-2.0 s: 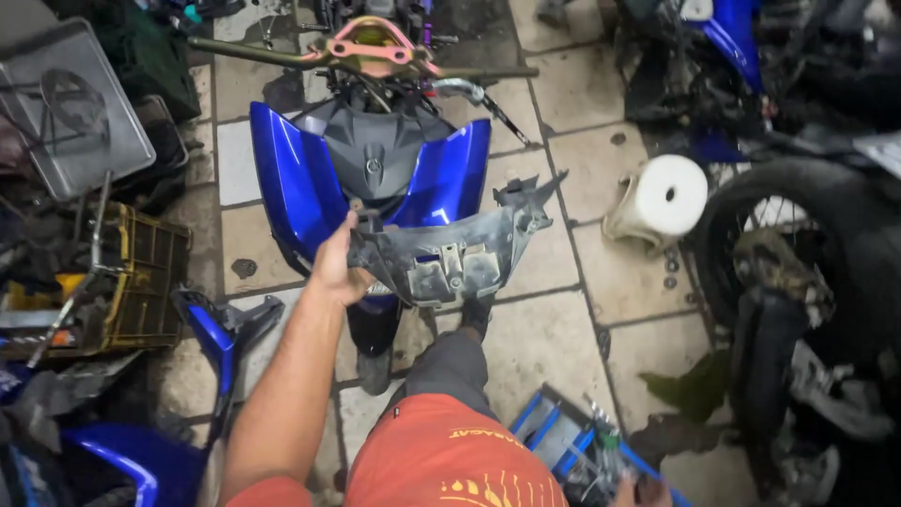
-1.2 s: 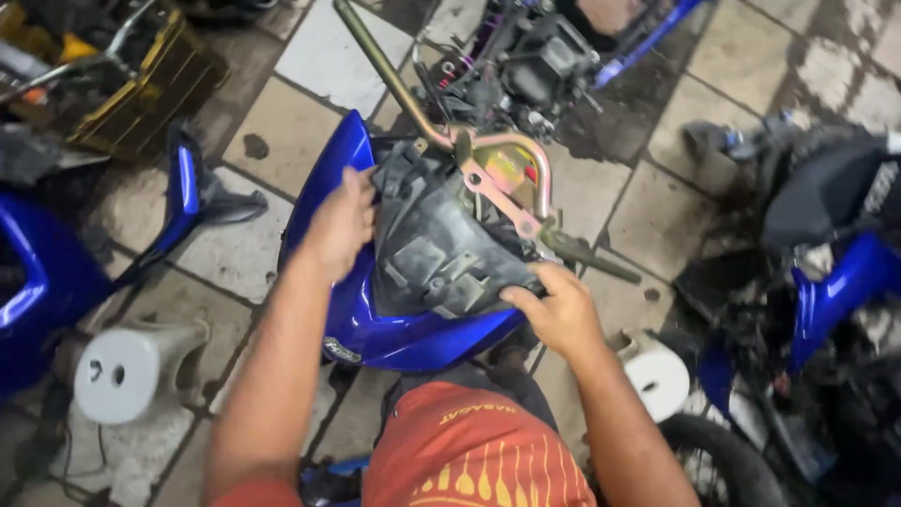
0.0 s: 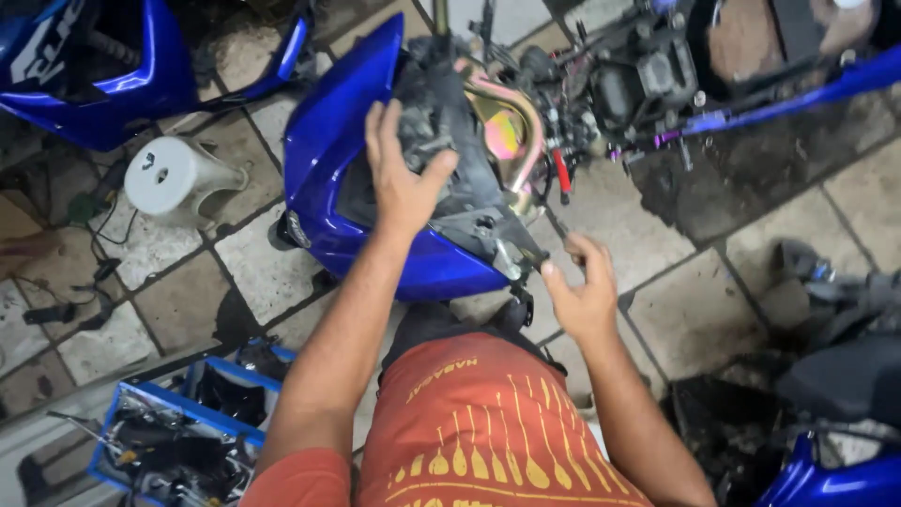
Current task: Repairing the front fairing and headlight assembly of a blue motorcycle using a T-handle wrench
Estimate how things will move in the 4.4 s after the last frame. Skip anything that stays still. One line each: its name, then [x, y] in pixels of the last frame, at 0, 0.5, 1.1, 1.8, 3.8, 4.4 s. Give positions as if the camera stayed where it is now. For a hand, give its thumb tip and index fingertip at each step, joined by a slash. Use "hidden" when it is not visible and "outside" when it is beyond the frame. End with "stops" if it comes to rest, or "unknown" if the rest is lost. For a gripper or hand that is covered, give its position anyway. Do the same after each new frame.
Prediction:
dusty gray plastic handlebar cover: [450, 162] [452, 150] [468, 141] [455, 142] [442, 143] [442, 143]
dark ring-shaped handlebar cowl: hidden [90, 430] hidden hidden [51, 494] [358, 294]
left hand: [456, 157]/[394, 103] [385, 140]/[399, 106] [423, 212]/[399, 126] [453, 229]/[418, 105] [198, 434]/[190, 451] [453, 252]/[452, 228]
right hand: [548, 262]/[570, 236] [461, 205]/[493, 138] [478, 213]/[519, 141] [483, 227]/[513, 155] unknown

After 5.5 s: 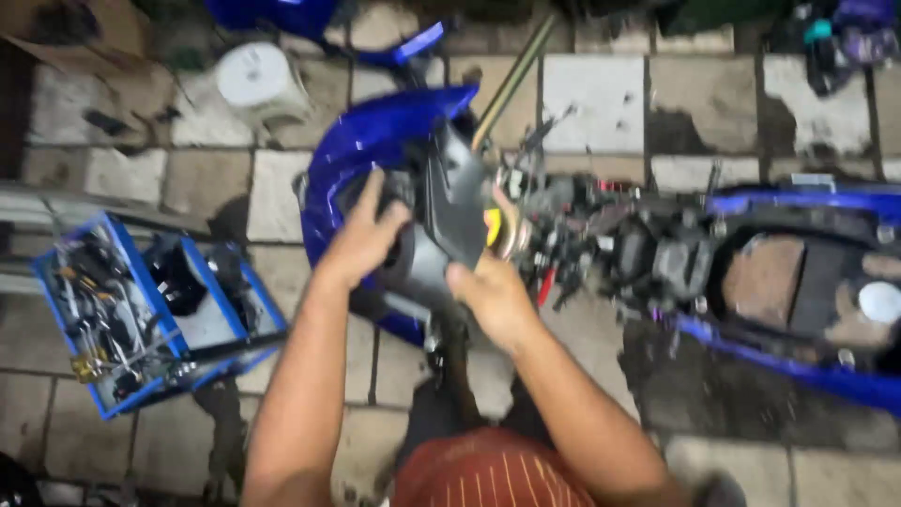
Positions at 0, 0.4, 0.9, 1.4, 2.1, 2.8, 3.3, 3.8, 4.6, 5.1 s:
dusty gray plastic handlebar cover: [400, 204] [416, 205] [421, 218] [429, 209] [434, 207] [434, 203] [436, 203] [451, 192] [432, 199] [438, 196]
dark ring-shaped handlebar cowl: [448, 225] [523, 241] [506, 230] [516, 226] [515, 227] [516, 231] [518, 224] [523, 216] [506, 229] [514, 233]
left hand: [399, 204]/[382, 169] [425, 208]/[401, 160] [446, 206]/[404, 158] [448, 205]/[402, 162] [445, 204]/[400, 162] [446, 201]/[398, 160] [443, 206]/[394, 165] [445, 198]/[392, 164] [441, 196]/[404, 173] [443, 199]/[403, 174]
right hand: [456, 278]/[453, 281] [566, 271]/[568, 271] [574, 224]/[560, 222] [580, 214]/[566, 218] [577, 217]/[568, 203] [572, 222]/[564, 203] [558, 222]/[561, 199] [556, 221]/[564, 202] [556, 223]/[557, 201] [561, 230]/[559, 203]

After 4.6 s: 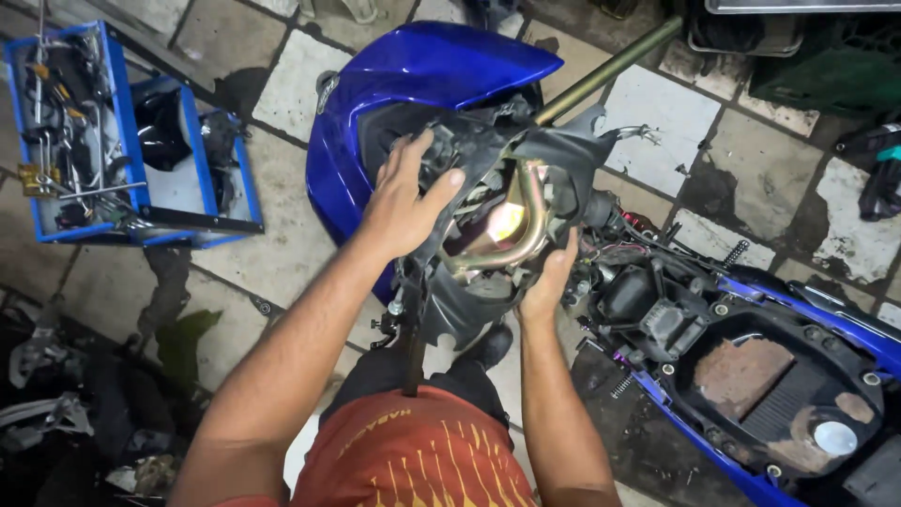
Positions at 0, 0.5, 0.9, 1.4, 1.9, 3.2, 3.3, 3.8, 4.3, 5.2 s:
dusty gray plastic handlebar cover: [448, 169] [457, 165] [462, 162] [451, 159] [451, 162] [456, 174] [456, 174] [456, 173] [479, 174] [495, 154]
dark ring-shaped handlebar cowl: [510, 232] [517, 241] [520, 240] [552, 250] [528, 251] [502, 232] [501, 231] [504, 232] [517, 231] [511, 226]
left hand: [459, 176]/[430, 131] [459, 180]/[428, 131] [464, 187]/[429, 134] [450, 194]/[423, 134] [453, 198]/[422, 130] [454, 182]/[438, 129] [457, 183]/[438, 127] [460, 183]/[441, 126] [494, 226]/[457, 132] [544, 184]/[483, 103]
right hand: [563, 249]/[574, 225] [565, 259]/[575, 229] [562, 248]/[568, 217] [572, 253]/[579, 224] [555, 247]/[564, 221] [568, 249]/[562, 218] [569, 250]/[561, 217] [571, 244]/[564, 213] [564, 248]/[558, 218] [567, 250]/[566, 220]

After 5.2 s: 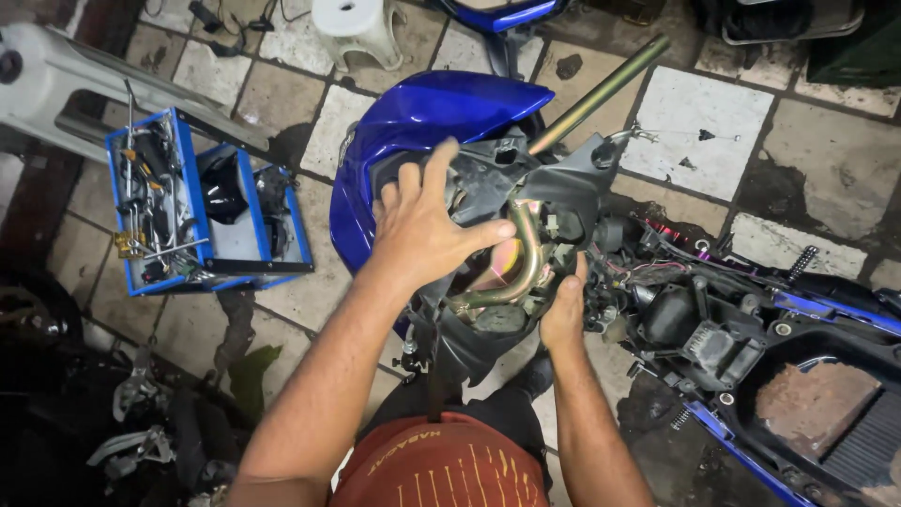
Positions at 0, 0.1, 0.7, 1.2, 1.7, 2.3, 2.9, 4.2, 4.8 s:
dusty gray plastic handlebar cover: [467, 204] [471, 205] [469, 224] [458, 211] [441, 224] [430, 215] [429, 169] [456, 191] [452, 190]
dark ring-shaped handlebar cowl: [518, 261] [518, 262] [518, 263] [526, 253] [538, 258] [534, 309] [583, 289] [534, 270] [509, 247]
left hand: [514, 230]/[455, 155] [518, 228]/[464, 146] [538, 199]/[478, 164] [531, 192]/[483, 162] [415, 194]/[408, 147] [415, 187]/[426, 155] [407, 225]/[421, 185] [462, 269]/[455, 185] [451, 245]/[443, 185]
right hand: [576, 282]/[576, 250] [575, 282]/[577, 251] [574, 277]/[581, 242] [545, 292]/[582, 254] [491, 303]/[564, 256] [490, 350]/[568, 266] [487, 323]/[551, 256] [518, 307]/[591, 253] [532, 279]/[574, 239]

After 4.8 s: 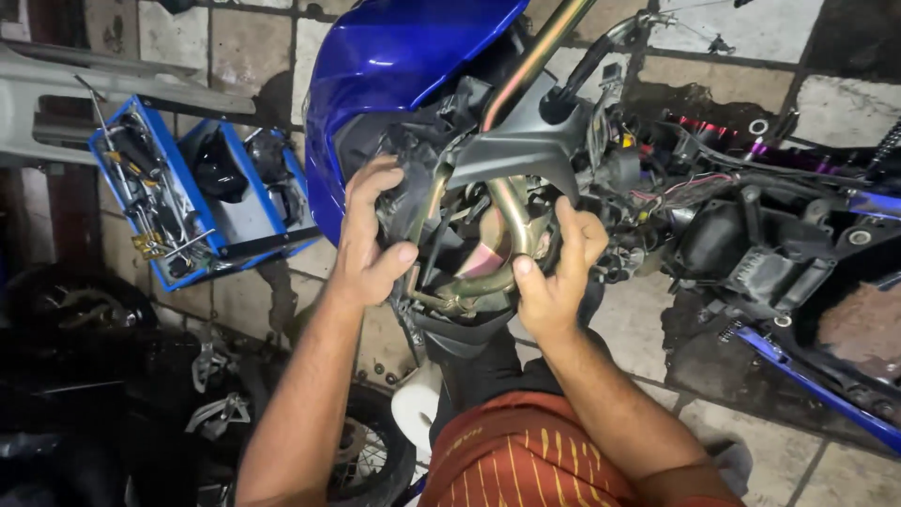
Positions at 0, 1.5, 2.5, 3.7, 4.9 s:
dusty gray plastic handlebar cover: [405, 183] [394, 192] [406, 192] [419, 205] [419, 217]
dark ring-shaped handlebar cowl: [493, 225] [514, 224] [526, 225] [522, 236] [531, 245]
left hand: [414, 253]/[397, 175] [403, 246]/[401, 171] [404, 199]/[382, 144] [388, 161]/[376, 138] [390, 173]/[380, 142]
right hand: [523, 261]/[569, 201] [563, 211]/[561, 176] [575, 204]/[576, 174] [570, 210]/[579, 180] [566, 209]/[583, 171]

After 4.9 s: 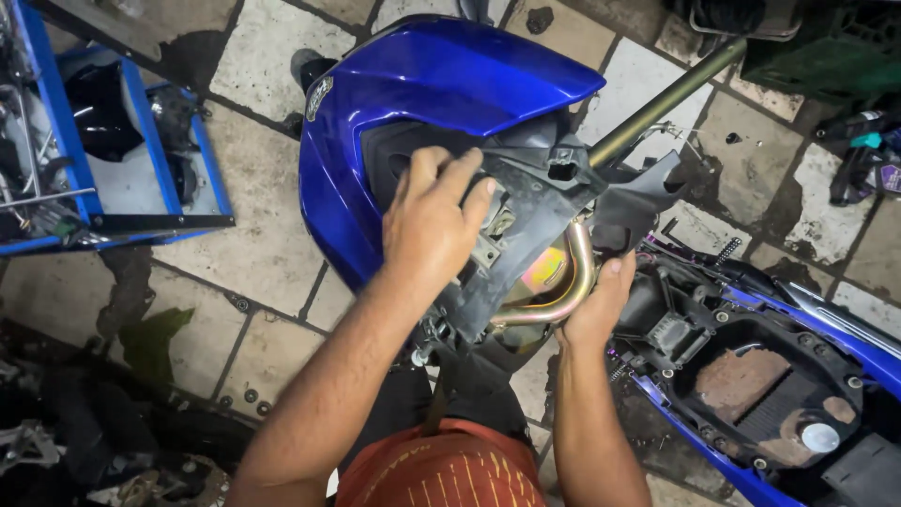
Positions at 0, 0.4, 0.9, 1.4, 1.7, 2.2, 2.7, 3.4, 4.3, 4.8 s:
dusty gray plastic handlebar cover: [504, 237] [531, 217] [553, 213] [575, 196] [572, 188] [546, 204] [530, 197] [506, 205] [500, 219] [396, 168]
dark ring-shaped handlebar cowl: [570, 282] [574, 269] [538, 258] [517, 266] [513, 265] [519, 254] [552, 260] [598, 246] [644, 253] [674, 257]
left hand: [491, 189]/[479, 156] [561, 252]/[511, 153] [596, 245]/[553, 165] [603, 221]/[564, 163] [602, 218]/[563, 162] [594, 227]/[568, 166] [601, 229]/[574, 167] [607, 206]/[584, 165] [616, 239]/[624, 158] [384, 205]/[390, 178]
right hand: [615, 257]/[626, 229] [631, 275]/[623, 225] [598, 291]/[587, 269] [568, 309]/[576, 272] [556, 312]/[569, 274] [559, 305]/[574, 268] [570, 304]/[580, 265] [602, 292]/[643, 250] [601, 238]/[653, 181] [708, 284]/[731, 240]

